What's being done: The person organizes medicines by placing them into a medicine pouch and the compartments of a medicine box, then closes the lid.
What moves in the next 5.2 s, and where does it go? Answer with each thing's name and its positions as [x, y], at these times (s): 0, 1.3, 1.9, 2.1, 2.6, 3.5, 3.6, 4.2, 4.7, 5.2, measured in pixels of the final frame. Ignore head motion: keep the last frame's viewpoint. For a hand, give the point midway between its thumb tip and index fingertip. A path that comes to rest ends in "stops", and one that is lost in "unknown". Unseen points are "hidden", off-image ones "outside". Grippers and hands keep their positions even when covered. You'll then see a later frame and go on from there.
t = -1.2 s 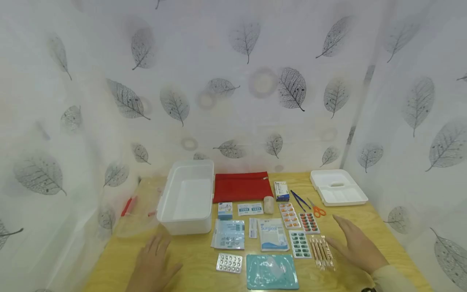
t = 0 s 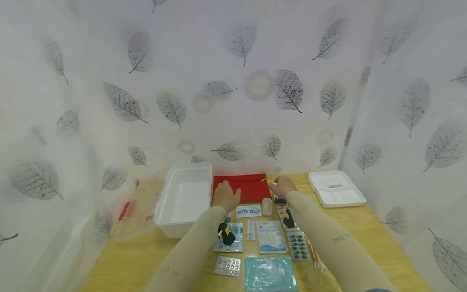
red zippered pouch: [242, 187] [239, 186] [238, 185] [238, 183] [239, 167] [254, 177] [249, 186] [240, 212] [241, 227] [241, 232]
left hand: [233, 187] [231, 198] [230, 198] [228, 194] [226, 185] [220, 185] [217, 192] [204, 209] [203, 217] [203, 220]
right hand: [273, 183] [260, 194] [261, 179] [260, 174] [263, 160] [297, 167] [293, 173] [282, 196] [280, 206] [274, 211]

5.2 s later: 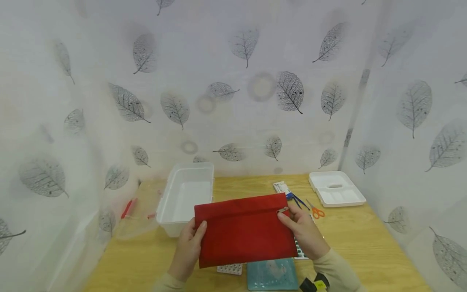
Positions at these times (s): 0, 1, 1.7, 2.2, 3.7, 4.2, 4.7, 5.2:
red zippered pouch: [244, 230] [254, 214] [244, 210] [244, 211] [257, 224] [260, 225] stops
left hand: [207, 218] [241, 215] [263, 211] [259, 214] [248, 222] [243, 223] [232, 226] [223, 227]
right hand: [276, 209] [277, 206] [262, 208] [265, 210] [279, 211] [284, 211] [287, 210] [289, 207]

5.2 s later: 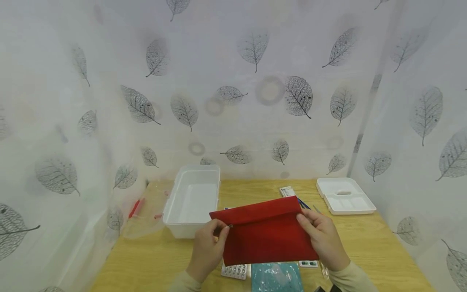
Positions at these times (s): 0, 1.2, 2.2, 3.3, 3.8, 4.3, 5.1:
red zippered pouch: [264, 232] [268, 234] [257, 237] [250, 232] [239, 227] stops
left hand: [228, 229] [217, 225] [226, 226] [215, 225] [206, 224] stops
right hand: [295, 212] [305, 214] [289, 223] [292, 215] [325, 206] [334, 220] [331, 221]

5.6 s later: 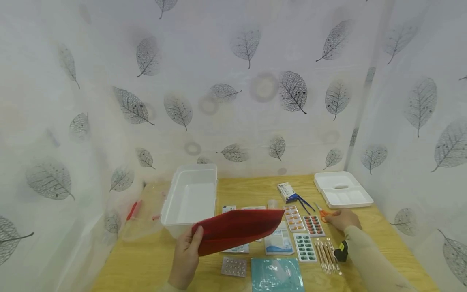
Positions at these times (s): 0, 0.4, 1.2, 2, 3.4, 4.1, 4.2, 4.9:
red zippered pouch: [238, 230] [237, 229] [242, 230] [243, 233] stops
orange-handled scissors: [323, 213] [327, 214] [312, 195] [260, 236] hidden hidden hidden hidden
left hand: [205, 226] [205, 225] [210, 227] [220, 228] [228, 231] [213, 230] stops
right hand: [330, 218] [333, 216] [319, 198] [267, 233] [239, 255] [272, 215] [279, 207] [312, 185]

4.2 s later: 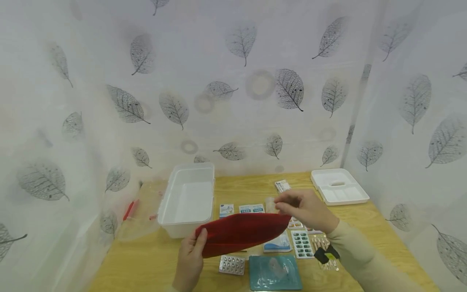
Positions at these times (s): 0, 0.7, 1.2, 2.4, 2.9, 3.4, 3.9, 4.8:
blue plastic tweezers: [301, 200] [301, 200] [301, 200] [301, 197] [303, 197] [303, 196] [307, 185] [277, 204]
right hand: [276, 205] [309, 183] [305, 194] [306, 205] [309, 205] [308, 201] [311, 189] [279, 203]

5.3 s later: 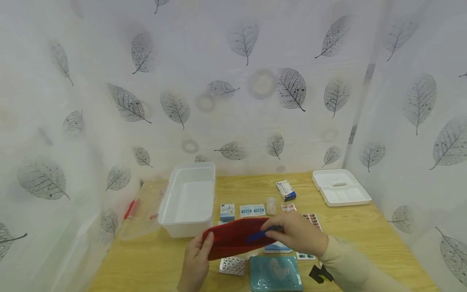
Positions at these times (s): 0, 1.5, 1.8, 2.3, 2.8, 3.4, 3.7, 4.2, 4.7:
red zippered pouch: [242, 236] [235, 234] [231, 234] [228, 236] [230, 237] [231, 238] [233, 238] [237, 238] [238, 239]
clear pack of cotton swabs: [324, 254] [324, 254] [324, 254] [324, 254] [324, 253] [327, 255] [329, 248] [318, 219] [287, 223]
left hand: [216, 233] [203, 232] [199, 233] [196, 235] [199, 235] [200, 235] [201, 236] [203, 238] [207, 237]
right hand: [263, 234] [269, 232] [307, 211] [334, 238] [325, 251] [327, 250] [328, 242] [323, 214] [290, 218]

